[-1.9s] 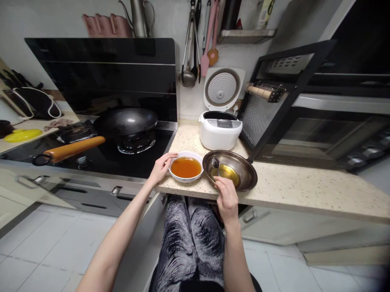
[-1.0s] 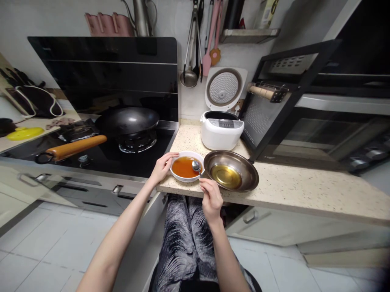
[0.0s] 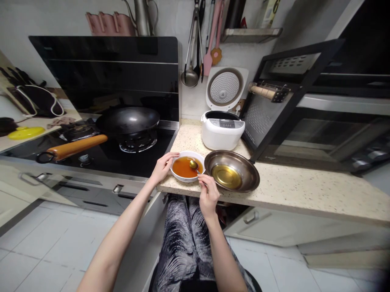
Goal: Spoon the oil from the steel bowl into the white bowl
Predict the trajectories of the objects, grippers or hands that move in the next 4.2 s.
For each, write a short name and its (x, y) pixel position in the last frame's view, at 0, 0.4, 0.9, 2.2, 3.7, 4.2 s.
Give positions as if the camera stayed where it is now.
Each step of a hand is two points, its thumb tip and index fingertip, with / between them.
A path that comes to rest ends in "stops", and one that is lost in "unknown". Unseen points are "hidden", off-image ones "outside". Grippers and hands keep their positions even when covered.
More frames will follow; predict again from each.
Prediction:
metal spoon: (196, 170) (197, 170) (200, 170) (219, 169) (198, 171) (197, 171)
right hand: (202, 181)/(197, 181) (206, 182)/(201, 182) (209, 183)/(204, 183) (224, 185)/(218, 181) (205, 184)/(200, 183) (204, 182)/(199, 181)

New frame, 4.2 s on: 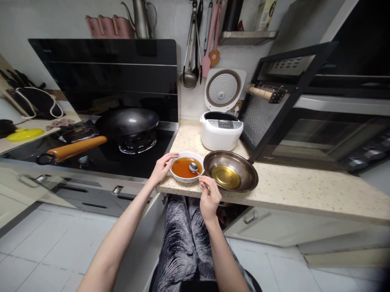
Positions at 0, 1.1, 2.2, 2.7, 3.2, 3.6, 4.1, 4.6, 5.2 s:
metal spoon: (196, 171) (197, 168) (202, 171) (202, 171) (214, 168) (219, 169) (218, 170) stops
right hand: (203, 183)/(198, 182) (202, 179)/(197, 176) (209, 186)/(204, 184) (210, 186)/(204, 184) (223, 184)/(218, 181) (225, 184)/(220, 178) (222, 189)/(211, 181) stops

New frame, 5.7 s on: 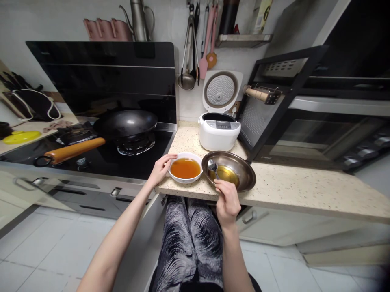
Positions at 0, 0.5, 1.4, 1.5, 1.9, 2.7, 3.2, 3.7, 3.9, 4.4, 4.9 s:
metal spoon: (214, 172) (208, 172) (197, 172) (194, 173) (195, 171) (197, 171) (203, 171) (218, 170) stops
right hand: (220, 190)/(212, 186) (215, 189)/(207, 186) (206, 188)/(199, 187) (202, 187)/(195, 187) (200, 183)/(194, 181) (209, 183)/(203, 183) (217, 185)/(212, 184) (226, 183)/(222, 181) (224, 183)/(219, 179) (220, 185)/(212, 180) (222, 185)/(215, 181)

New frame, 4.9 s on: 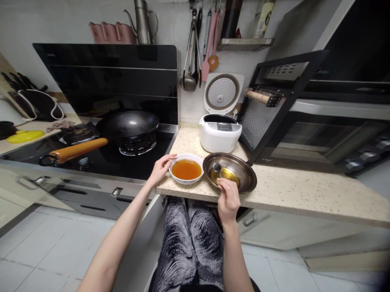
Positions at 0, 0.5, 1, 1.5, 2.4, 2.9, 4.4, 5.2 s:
metal spoon: (219, 172) (211, 172) (197, 174) (195, 174) (194, 174) (197, 173) (216, 173) (207, 172)
right hand: (223, 187)/(216, 182) (221, 190)/(216, 188) (205, 188)/(200, 188) (204, 187)/(198, 186) (204, 184)/(198, 184) (209, 185)/(204, 185) (221, 188)/(213, 184) (217, 190)/(211, 188)

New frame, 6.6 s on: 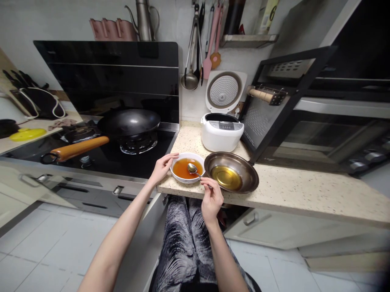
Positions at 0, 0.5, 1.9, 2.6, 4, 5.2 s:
metal spoon: (196, 173) (200, 172) (218, 171) (218, 171) (196, 171) (202, 171)
right hand: (207, 184)/(202, 184) (212, 185)/(206, 185) (221, 187)/(214, 182) (221, 189)/(212, 183) (205, 182)/(199, 182) (211, 185)/(206, 185)

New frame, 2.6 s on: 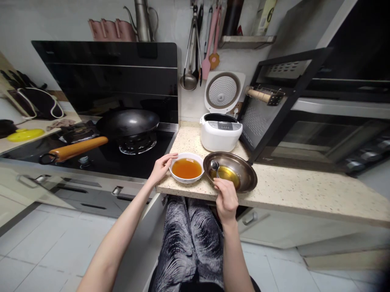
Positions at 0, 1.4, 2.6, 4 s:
metal spoon: (217, 170) (195, 171) (201, 171) (217, 171)
right hand: (220, 189)/(211, 183) (204, 182)/(198, 182) (210, 185)/(204, 184) (221, 186)/(212, 180)

